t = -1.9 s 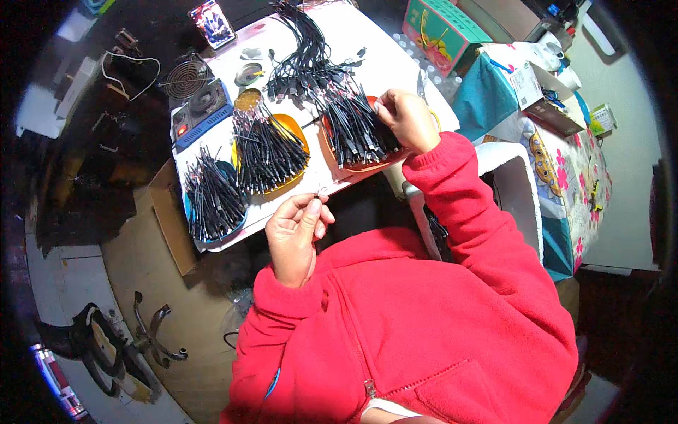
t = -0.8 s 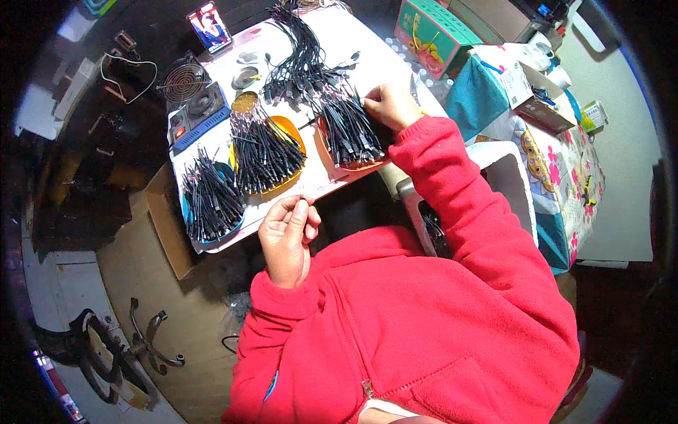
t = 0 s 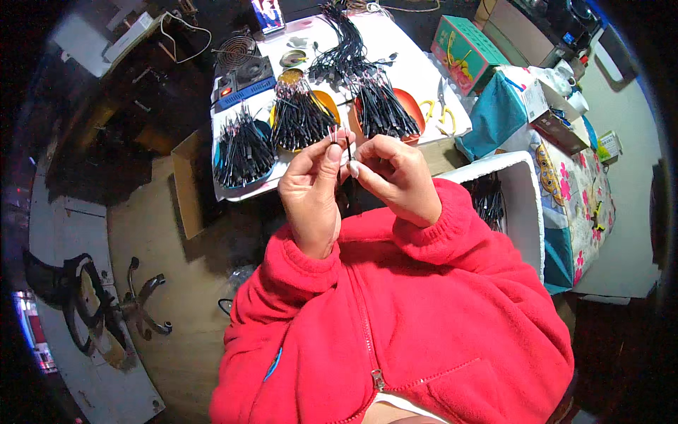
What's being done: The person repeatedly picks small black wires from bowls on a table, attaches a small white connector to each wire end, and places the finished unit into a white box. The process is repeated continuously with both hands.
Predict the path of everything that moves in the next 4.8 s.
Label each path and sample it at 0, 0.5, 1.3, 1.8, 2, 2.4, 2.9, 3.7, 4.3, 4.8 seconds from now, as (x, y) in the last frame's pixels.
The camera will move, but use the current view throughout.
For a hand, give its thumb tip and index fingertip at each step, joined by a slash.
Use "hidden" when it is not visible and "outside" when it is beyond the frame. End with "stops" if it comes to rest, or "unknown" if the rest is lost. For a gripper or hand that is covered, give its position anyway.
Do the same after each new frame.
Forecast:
bunch of black cables: (336, 145) (346, 168) (355, 183) (356, 185) (338, 167) (333, 161) (317, 163) (250, 120) (338, 187) (350, 171)
long black USB cable: hidden hidden hidden hidden hidden hidden (375, 40) (290, 194) (357, 164) hidden
left hand: (331, 149)/(336, 136) (342, 171)/(345, 158) (350, 187)/(363, 180) (354, 191)/(359, 189) (338, 173)/(343, 174) (331, 166)/(337, 165) (314, 166)/(324, 168) (247, 123)/(266, 120) (337, 189)/(350, 191) (347, 177)/(355, 167)
right hand: (353, 169)/(357, 164) (366, 177)/(371, 167) (370, 175)/(358, 165) (357, 170)/(350, 177) (365, 83)/(366, 94) (357, 62)/(370, 56) (372, 41)/(382, 42) (309, 221)/(316, 210) (369, 134)/(359, 127) (369, 166)/(360, 159)

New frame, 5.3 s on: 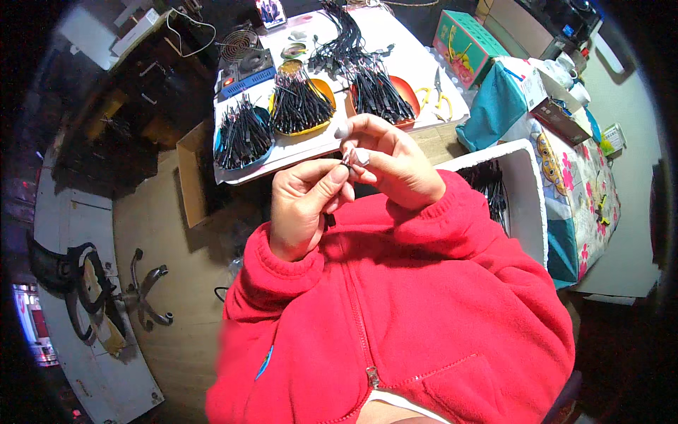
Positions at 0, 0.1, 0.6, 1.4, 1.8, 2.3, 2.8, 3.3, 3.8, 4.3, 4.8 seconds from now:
bunch of black cables: (345, 163) (349, 164) (348, 165) (352, 196) (360, 201) (352, 189) (359, 198) (352, 194) (352, 213) stops
left hand: (339, 170)/(353, 168) (346, 174)/(358, 173) (346, 170)/(355, 171) (346, 202)/(353, 206) (354, 207)/(358, 201) (346, 200)/(345, 193) (351, 207)/(352, 200) (347, 202)/(347, 196) (346, 217)/(352, 216) (336, 211)/(346, 206) (340, 213)/(349, 210)
right hand: (359, 151)/(345, 135) (361, 155)/(351, 147) (351, 155)/(347, 144) (382, 197)/(367, 173) (375, 197)/(374, 186) (376, 194)/(376, 174) (367, 198)/(366, 208) (367, 197)/(365, 183) (369, 213)/(364, 207) (372, 205)/(365, 182) (374, 210)/(362, 190)

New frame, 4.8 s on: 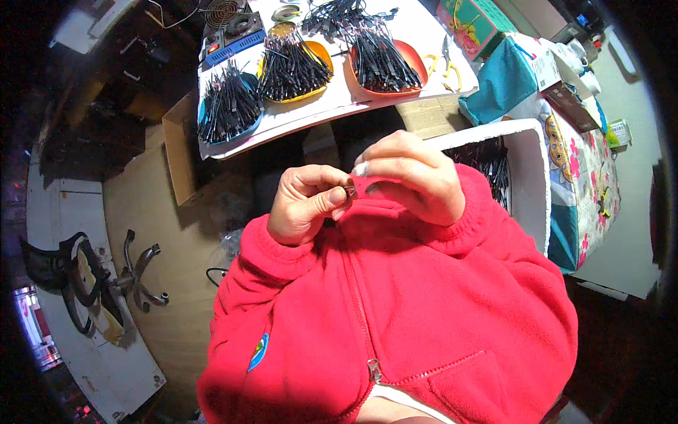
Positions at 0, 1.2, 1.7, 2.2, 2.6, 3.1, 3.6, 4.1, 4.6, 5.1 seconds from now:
bunch of black cables: (350, 191) (351, 193) (367, 202) (357, 175) (260, 31) (279, 33) (276, 33) (228, 33) (231, 37) (232, 37)
left hand: (340, 193)/(350, 188) (348, 197)/(352, 188) (357, 205)/(368, 198) (346, 184)/(356, 176) (251, 37)/(253, 33) (277, 33)/(274, 35) (276, 30)/(272, 32) (224, 33)/(223, 30) (228, 35)/(228, 33) (226, 31)/(228, 34)
right hand: (378, 190)/(367, 168) (371, 186)/(366, 183) (375, 205)/(379, 194) (364, 173)/(367, 167) (344, 156)/(344, 158) (334, 168)/(332, 170) (333, 164)/(331, 168) stops

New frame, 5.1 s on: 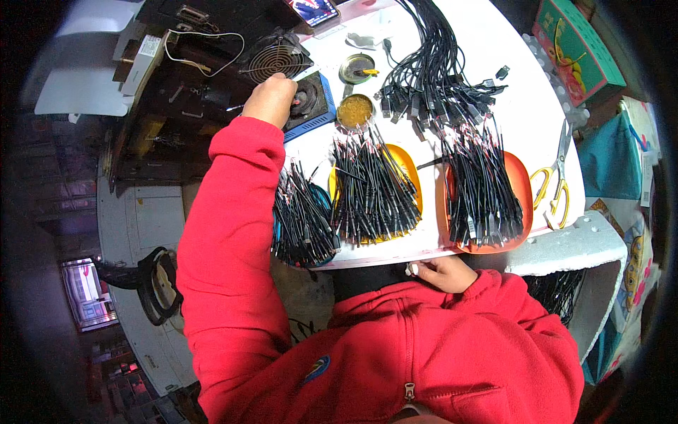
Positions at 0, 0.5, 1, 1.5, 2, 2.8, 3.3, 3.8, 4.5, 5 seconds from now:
bunch of black cables: (293, 101) (228, 146) (400, 402) (594, 333) (592, 247) hidden hidden hidden hidden hidden
bunch of black cables: hidden hidden hidden hidden hidden hidden (273, 208) (264, 217) (360, 342) (372, 346)
short black cable: hidden hidden hidden hidden hidden hidden (403, 150) (403, 150) (388, 336) (402, 334)
left hand: (284, 94)/(287, 96) (222, 152)/(216, 148) outside outside outside (292, 204)/(282, 206) (275, 212)/(270, 220) (265, 225)/(264, 228) (352, 346)/(362, 337) (359, 347)/(363, 339)
right hand: (416, 271)/(410, 266) (421, 275)/(420, 274) (363, 399)/(352, 379) (592, 331)/(584, 330) (592, 256)/(594, 256) (420, 243)/(432, 241) (408, 156)/(424, 158) (400, 150)/(411, 146) (360, 352)/(359, 341) (385, 351)/(390, 347)

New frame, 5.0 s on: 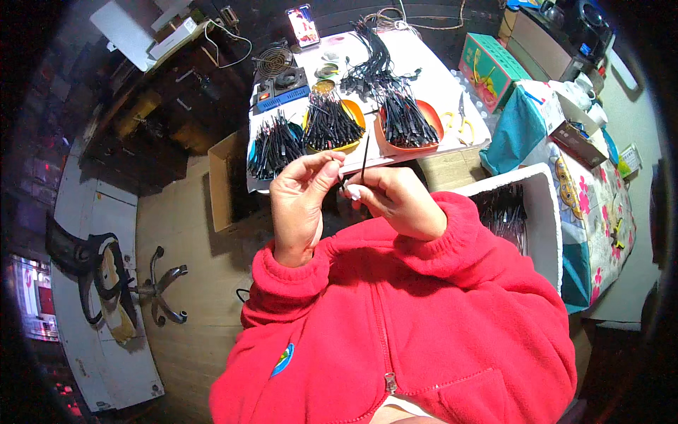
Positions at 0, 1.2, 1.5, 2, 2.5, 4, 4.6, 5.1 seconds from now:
bunch of black cables: (341, 178) (362, 174) (360, 175) (360, 179) (359, 173) (366, 170) (355, 163) (362, 148)
short black cable: hidden hidden hidden hidden hidden hidden (428, 109) (369, 164)
left hand: (332, 165)/(335, 156) (358, 176)/(362, 172) (354, 179)/(360, 175) (352, 182)/(359, 178) (353, 180)/(355, 176) (362, 176)/(368, 172) (354, 165)/(360, 162) (358, 152)/(364, 141)
right hand: (352, 191)/(355, 197) (370, 176)/(376, 168) (370, 174)/(369, 163) (375, 173)/(372, 166) (371, 173)/(373, 171) (391, 149)/(385, 149) (427, 107)/(434, 107) (375, 173)/(388, 168)

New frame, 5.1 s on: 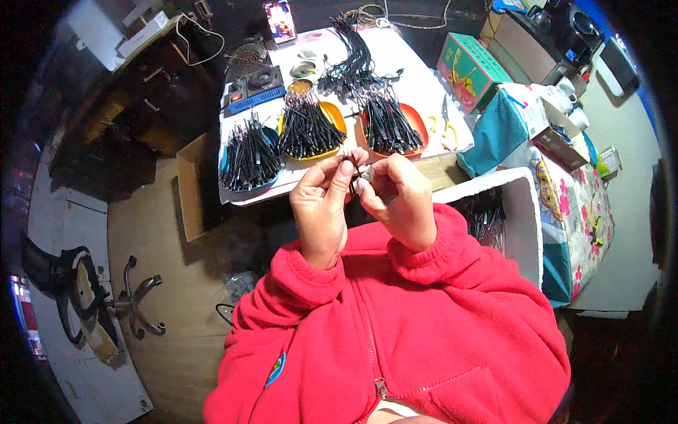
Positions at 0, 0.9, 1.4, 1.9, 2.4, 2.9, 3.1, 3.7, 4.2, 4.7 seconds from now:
bunch of black cables: (349, 160) (359, 186) (370, 196) (348, 173) (323, 158) (270, 107) (287, 149) (331, 190) (350, 180) (364, 188)
long black USB cable: hidden hidden hidden (379, 77) (404, 31) (300, 166) (271, 124) (353, 170) (355, 230) hidden
left hand: (345, 165)/(351, 152) (355, 190)/(364, 179) (366, 201)/(374, 195) (345, 176)/(352, 178) (320, 159)/(330, 163) (266, 105)/(282, 108) (288, 151)/(303, 156) (329, 196)/(341, 189) (349, 184)/(354, 176) (363, 193)/(373, 184)
right hand: (362, 185)/(376, 180) (378, 177)/(369, 172) (374, 183)/(360, 183) (379, 79)/(384, 78) (402, 22)/(401, 30) (339, 232)/(340, 222) (345, 235)/(343, 224) (364, 168)/(354, 168) (362, 192)/(349, 193) (377, 184)/(378, 180)

